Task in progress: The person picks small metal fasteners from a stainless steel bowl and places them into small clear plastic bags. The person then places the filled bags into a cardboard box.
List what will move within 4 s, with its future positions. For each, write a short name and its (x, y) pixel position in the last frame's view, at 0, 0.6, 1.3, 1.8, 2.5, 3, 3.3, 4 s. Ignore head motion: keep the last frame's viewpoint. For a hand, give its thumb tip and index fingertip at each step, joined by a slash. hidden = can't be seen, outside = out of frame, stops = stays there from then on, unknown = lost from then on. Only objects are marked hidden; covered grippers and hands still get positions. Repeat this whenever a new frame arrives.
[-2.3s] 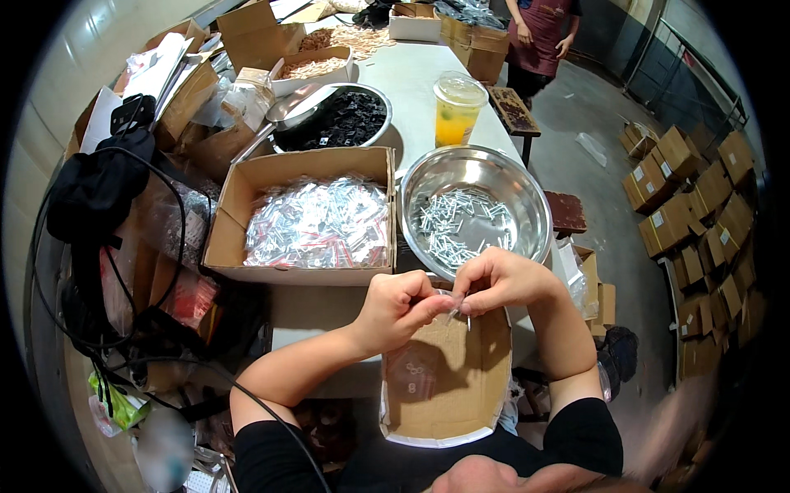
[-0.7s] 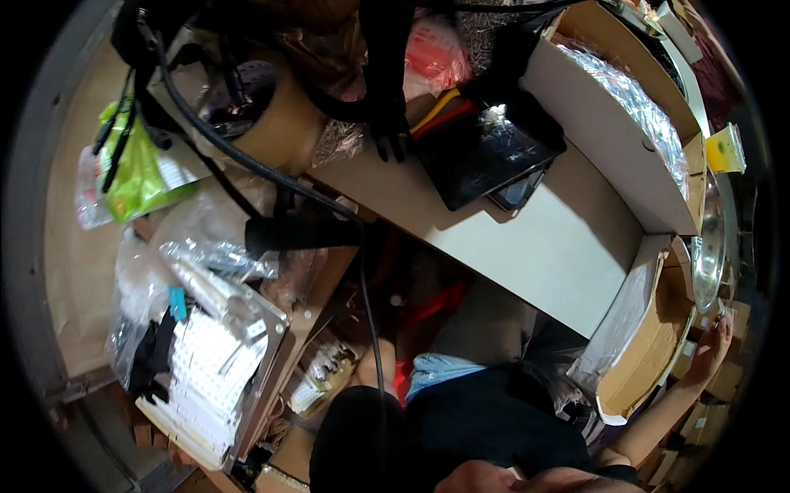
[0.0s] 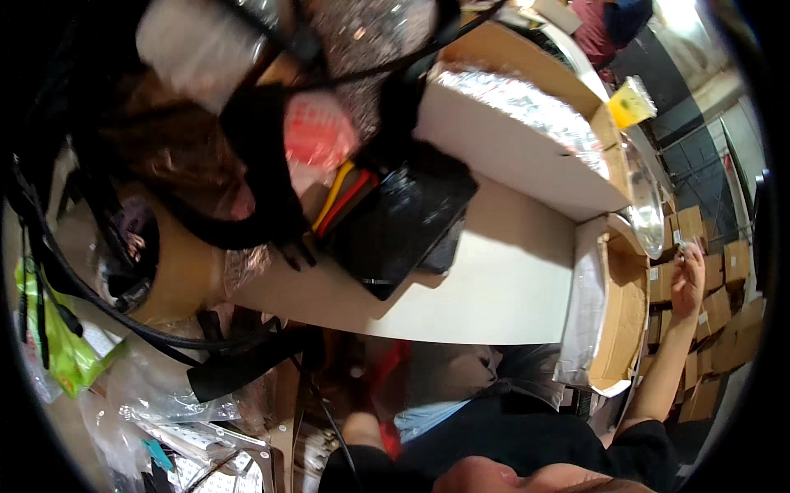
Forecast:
small clear zip bag: (686, 249) (668, 224) (656, 170) (639, 168) (650, 184) (646, 180) (638, 182) (648, 191)
pinch of silver screws: hidden hidden hidden hidden hidden (648, 174) (666, 179) (665, 194)
left hand: (362, 383)/(358, 391) (476, 402)/(462, 406) (674, 142)/(668, 145) (659, 163)/(655, 154) (652, 184)/(651, 182) (655, 176)/(648, 174) (641, 193)/(636, 191) (637, 205)/(633, 202)
right hand: (688, 253)/(689, 245) (668, 230)/(664, 221) (661, 183)/(653, 177) (633, 174)/(629, 172) (654, 195)/(647, 191) (652, 187)/(644, 178) (670, 187)/(667, 175) (669, 199)/(664, 189)

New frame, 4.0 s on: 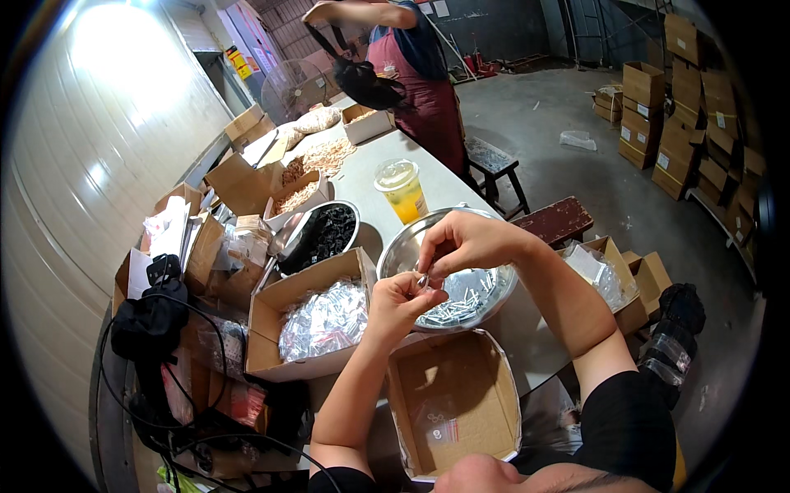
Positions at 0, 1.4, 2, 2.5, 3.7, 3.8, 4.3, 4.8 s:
small clear zip bag: (421, 287) (412, 285) (412, 281) (363, 310) hidden hidden hidden hidden
pinch of silver screws: (423, 280) hidden (412, 288) (364, 311) hidden hidden hidden hidden
left hand: (439, 295)/(437, 293) (435, 284)/(428, 267) (405, 269)/(406, 272) (392, 307)/(390, 289) (446, 343)/(439, 336) (431, 329)/(430, 328) (439, 333)/(439, 338) (440, 332)/(443, 331)
right hand: (434, 277)/(424, 273) (429, 291)/(425, 283) (420, 275)/(426, 268) (440, 274)/(436, 263) (458, 312)/(450, 310) (454, 306)/(448, 301) (451, 288)/(445, 293) (464, 290)/(454, 288)

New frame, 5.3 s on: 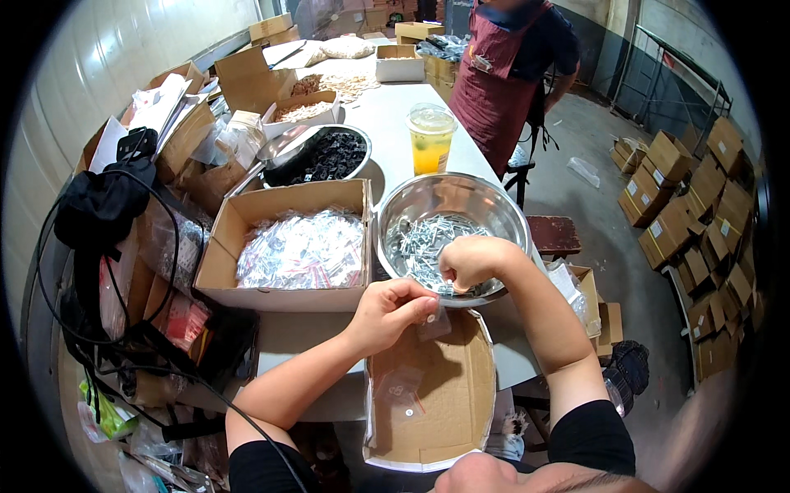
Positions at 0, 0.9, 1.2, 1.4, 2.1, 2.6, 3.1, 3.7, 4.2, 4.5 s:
small clear zip bag: (432, 322) (409, 305) (412, 304) (411, 308) (405, 307) (402, 302) (406, 313) (406, 301) (409, 280) (415, 300)
pinch of silver screws: (450, 267) (455, 279) (452, 272) (441, 271) (406, 306) (402, 306) (403, 320) (407, 303) (410, 288) (416, 306)
left hand: (435, 303)/(431, 307) (432, 316)/(414, 313) (440, 318)/(428, 312) (440, 320)/(425, 317) (443, 315)/(432, 311) (436, 309)/(415, 309) (411, 298)/(414, 302) (399, 297)/(425, 293) (404, 279)/(399, 277) (406, 289)/(400, 287)
right hand: (465, 288)/(455, 282) (470, 286)/(462, 280) (466, 280)/(463, 272) (446, 280)/(441, 275) (420, 302)/(406, 292) (458, 290)/(443, 281) (448, 276)/(434, 268) (413, 306)/(406, 292) (419, 279)/(418, 263) (421, 296)/(419, 285)

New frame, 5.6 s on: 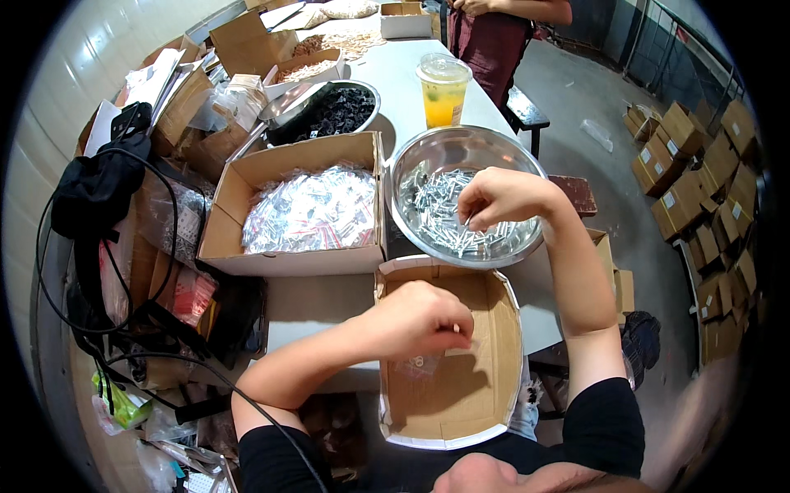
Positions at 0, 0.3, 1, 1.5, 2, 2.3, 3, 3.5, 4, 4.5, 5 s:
small clear zip bag: (460, 346) (463, 294) (449, 279) (444, 270) (433, 275) (432, 277) (429, 261) hidden hidden hidden hidden
small clear zip bag: hidden hidden hidden hidden hidden hidden hidden (414, 359) (434, 337) (450, 317) (460, 289)
pinch of silver screws: (467, 223) (470, 205) (460, 244) (455, 253) (444, 263) (433, 276) (429, 267) hidden hidden hidden hidden
left hand: (461, 344)/(461, 334) (462, 287)/(463, 281) (458, 270)/(459, 269) (456, 275)/(458, 265) (465, 286)/(467, 269) (460, 287)/(463, 272) (421, 239)/(419, 241) (384, 234)/(369, 211) (431, 362)/(434, 348) (458, 328)/(466, 309) (458, 302)/(473, 274)
right hand: (475, 231)/(471, 225) (473, 215)/(473, 211) (467, 244)/(455, 238) (464, 255)/(453, 251) (457, 272)/(446, 258) (455, 284)/(445, 267) (435, 244)/(439, 233) (479, 222)/(469, 210) (483, 250)/(468, 241) (478, 240)/(469, 232) (474, 227)/(450, 214)

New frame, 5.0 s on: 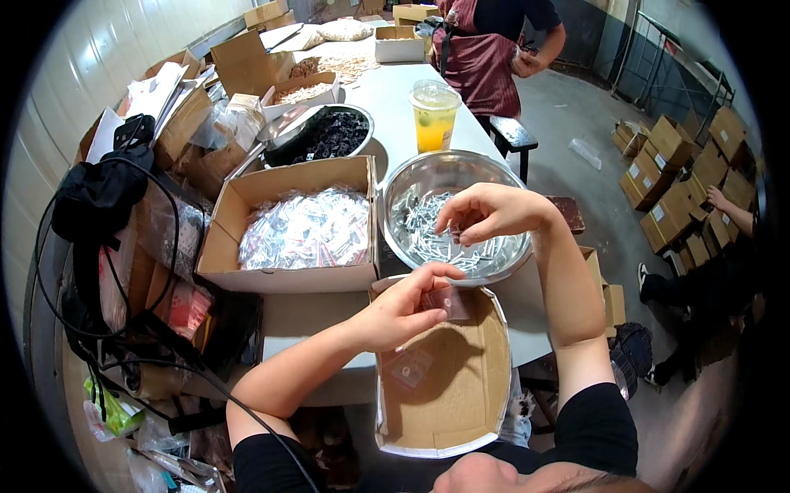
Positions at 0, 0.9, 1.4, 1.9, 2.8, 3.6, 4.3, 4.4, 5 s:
small clear zip bag: (449, 303) (443, 309) (419, 297) (413, 303) (371, 245) hidden hidden hidden hidden
pinch of silver screws: (451, 233) (447, 248) (419, 291) (414, 302) (373, 248) hidden hidden hidden hidden
left hand: (448, 316)/(462, 290) (447, 297)/(445, 296) (450, 314)/(445, 301) (444, 315)/(448, 297) (364, 232)/(362, 233) (410, 384)/(419, 368) (459, 344)/(453, 338) (459, 337)/(452, 334) (452, 340)/(439, 335)
right hand: (462, 246)/(439, 234) (455, 255)/(444, 240) (438, 292)/(427, 282) (436, 307)/(425, 293) (440, 250)/(443, 243) (473, 270)/(455, 263) (456, 243)/(452, 243) (455, 243)/(452, 243) (474, 240)/(467, 239)

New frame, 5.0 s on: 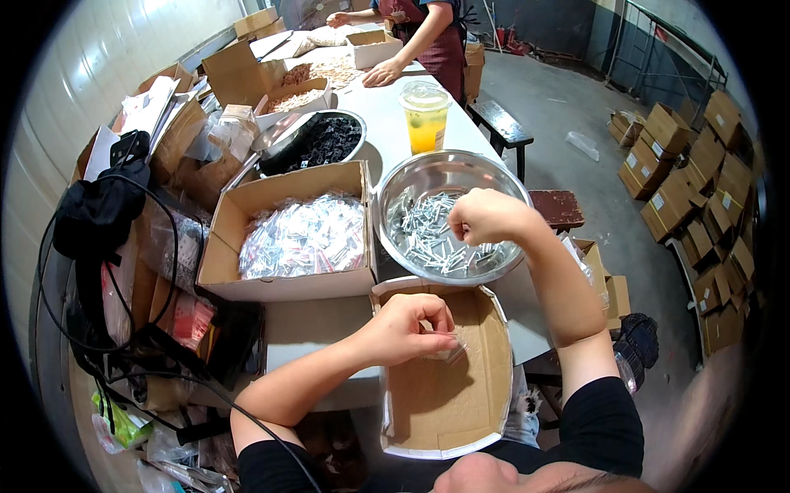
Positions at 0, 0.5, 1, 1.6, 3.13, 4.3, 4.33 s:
small clear zip bag: (444, 344) (447, 336) (443, 336) (435, 325) (420, 303) (364, 253) (341, 243)
pinch of silver screws: hidden (442, 263) (446, 260) (448, 266) (419, 299) (365, 258) (342, 247)
left hand: (452, 340)/(439, 336) (448, 319)/(455, 309) (447, 318)/(445, 322) (452, 325)/(443, 325) (451, 314)/(449, 299) (366, 249)/(365, 258) (345, 235)/(343, 243)
right hand: (471, 239)/(464, 239) (457, 260)/(442, 262) (460, 257)/(453, 257) (456, 261)/(450, 258) (433, 302)/(419, 294) (430, 261)/(436, 259) (434, 252)/(439, 250)

